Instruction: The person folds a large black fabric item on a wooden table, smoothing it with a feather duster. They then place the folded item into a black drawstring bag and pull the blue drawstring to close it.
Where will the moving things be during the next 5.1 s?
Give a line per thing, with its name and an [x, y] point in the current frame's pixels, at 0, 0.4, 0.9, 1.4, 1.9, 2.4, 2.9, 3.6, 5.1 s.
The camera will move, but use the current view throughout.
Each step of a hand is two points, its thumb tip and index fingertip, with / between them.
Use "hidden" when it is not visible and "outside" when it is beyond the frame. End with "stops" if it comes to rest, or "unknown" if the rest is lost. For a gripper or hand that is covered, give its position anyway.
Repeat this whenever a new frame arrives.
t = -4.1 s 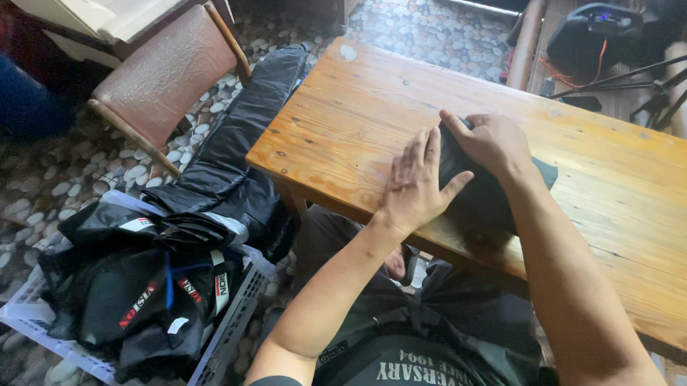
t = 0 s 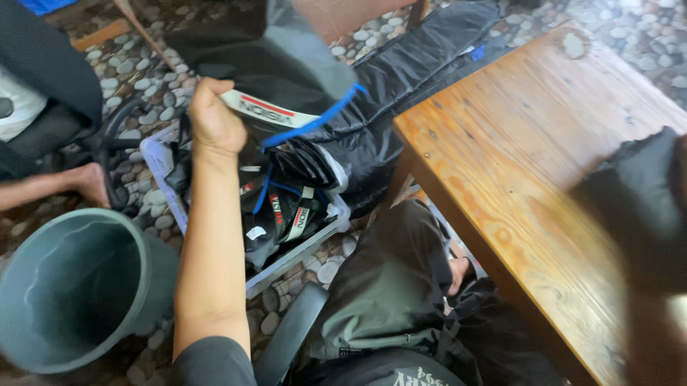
folded black fabric: [639, 209] outside [673, 341] [682, 376] [686, 384] outside outside outside outside
black pouch with blue zipper: [274, 70] [552, 126] [685, 223] [640, 227] [649, 235] [656, 247] [609, 213] [680, 192] outside
left hand: [230, 84]/[230, 67] [487, 107]/[512, 108] [587, 154]/[569, 144] [663, 151]/[634, 153] [628, 185]/[614, 154] [677, 253]/[686, 220] outside outside outside
right hand: [681, 136]/[660, 139] outside [685, 259]/[656, 251] [674, 283]/[640, 281] [683, 293]/[643, 289] outside/[670, 297] outside outside outside

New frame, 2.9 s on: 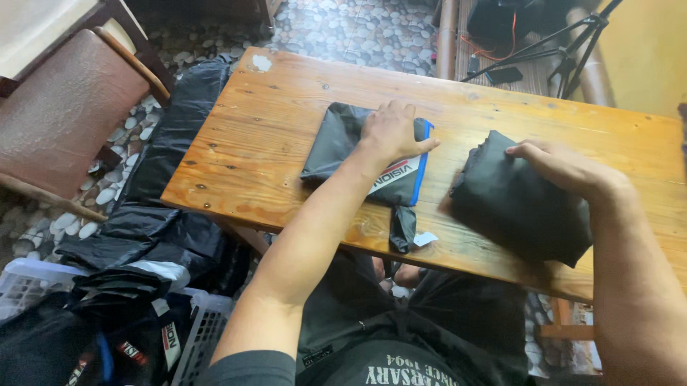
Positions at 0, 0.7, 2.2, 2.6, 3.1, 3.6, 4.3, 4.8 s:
folded black fabric: [521, 204] [526, 185] [477, 176] [468, 158] [452, 175] hidden hidden hidden
black pouch with blue zipper: [363, 152] [361, 120] [426, 28] [465, 43] [480, 58] [488, 124] [475, 138] [476, 140]
left hand: [436, 141]/[410, 113] [415, 76]/[429, 66] [492, 112]/[502, 86] [441, 112]/[384, 53] [456, 140]/[436, 115] [437, 183]/[423, 158] [446, 175]/[434, 142] [444, 170]/[430, 150]
right hand: [516, 149]/[509, 160] [512, 145]/[513, 132] [477, 122]/[492, 81] [494, 124]/[519, 94] [498, 156]/[518, 99] [482, 195]/[498, 142] [478, 180]/[490, 152] [478, 179]/[484, 155]

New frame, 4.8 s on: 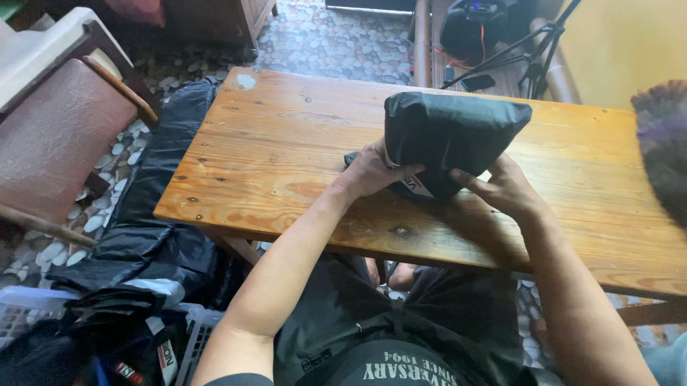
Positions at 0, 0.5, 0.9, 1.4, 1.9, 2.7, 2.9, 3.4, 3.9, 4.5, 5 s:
black pouch with blue zipper: [449, 139] [446, 142] [446, 141] [446, 139] [399, 92] [460, 180] [452, 192] [453, 186] stops
left hand: [422, 169]/[408, 152] [423, 167]/[410, 155] [421, 168]/[406, 157] [419, 163]/[408, 151] [399, 119]/[394, 122] [460, 161]/[463, 115] [456, 164]/[465, 130] [450, 147]/[448, 132] [450, 146]/[449, 138] [447, 140]/[444, 143] [450, 136]/[445, 148]
right hand: [454, 176]/[458, 153] [472, 132]/[482, 128] [475, 128]/[482, 138] [440, 161]/[455, 146] [439, 147]/[449, 115] [486, 163]/[486, 138] [482, 169]/[475, 143] [465, 167]/[474, 135] [464, 168]/[473, 140] [483, 156]/[480, 145] [482, 151]/[473, 137]

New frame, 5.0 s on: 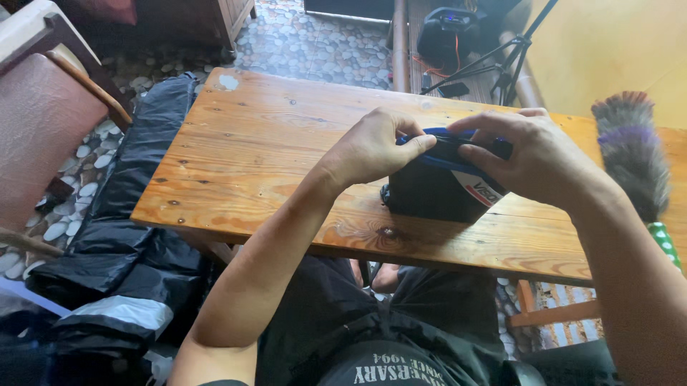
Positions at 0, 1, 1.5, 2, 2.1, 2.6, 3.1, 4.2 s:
left hand: [435, 139]/[429, 150] [426, 142]/[418, 153] [422, 140]/[399, 161] [430, 143]/[428, 137] [434, 147]/[425, 139] [438, 178]/[425, 150] [436, 169]/[430, 150] [438, 160]/[434, 144]
right hand: [464, 153]/[455, 140] [463, 152]/[463, 155] [462, 155]/[455, 152] [460, 151]/[456, 154] [461, 151]/[456, 154] [461, 155]/[455, 155] [462, 177]/[467, 139] [462, 170]/[476, 162]

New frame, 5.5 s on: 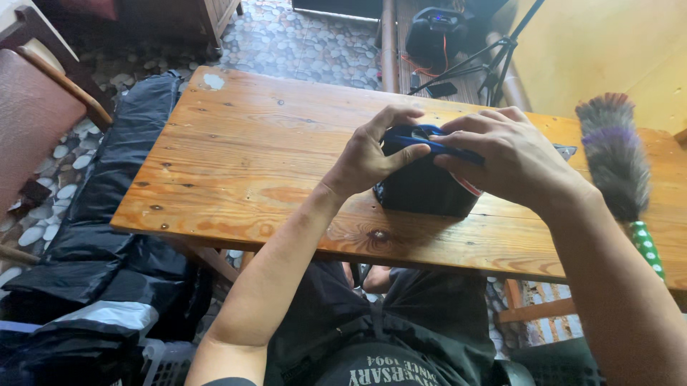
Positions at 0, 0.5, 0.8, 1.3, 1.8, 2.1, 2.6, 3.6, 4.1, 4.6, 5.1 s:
folded black fabric: [424, 135] [419, 135] [412, 135] hidden hidden hidden hidden hidden [503, 142] stops
left hand: [425, 152]/[422, 120] [420, 152]/[419, 127] [423, 153]/[419, 130] [424, 153]/[422, 138] [425, 150]/[421, 140] [428, 149]/[425, 130] [427, 159]/[425, 136] [421, 147]/[420, 133] [410, 141]/[419, 123] [412, 157]/[420, 135] [415, 151]/[418, 135]
right hand: [440, 165]/[436, 145] [441, 163]/[429, 138] [441, 165]/[425, 142] [435, 158]/[429, 149] [435, 153]/[435, 141] [438, 149]/[439, 138] [442, 147]/[445, 144] [439, 145]/[443, 141] [385, 143]/[406, 120] [398, 140]/[410, 112] [403, 125]/[411, 123]

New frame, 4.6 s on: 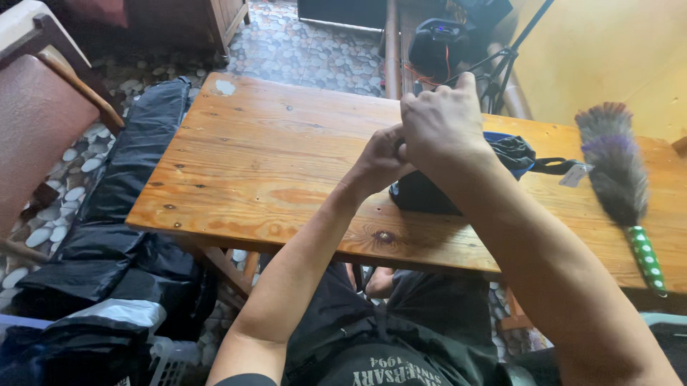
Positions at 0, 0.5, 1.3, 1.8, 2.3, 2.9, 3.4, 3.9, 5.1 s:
folded black fabric: [513, 150] [510, 147] [514, 145] [481, 144] [451, 143] [452, 142] [442, 145] stops
black pouch with blue zipper: [429, 193] [428, 193] [420, 185] [428, 178] [436, 181] [443, 182] [441, 187] [438, 185] [438, 179]
left hand: [417, 161]/[425, 140] [420, 155]/[424, 140] [420, 142]/[431, 134] [405, 133]/[417, 125] [411, 145]/[422, 130] [420, 158]/[427, 124] [436, 170]/[439, 133] [439, 169]/[443, 128] [420, 153]/[425, 139]
right hand: [404, 144]/[416, 117] [410, 130]/[418, 127] [424, 121]/[432, 130] [441, 143]/[446, 122] [458, 157]/[475, 144] [476, 163]/[482, 150] [462, 169]/[469, 147] [451, 178]/[454, 142] [453, 171]/[458, 148]

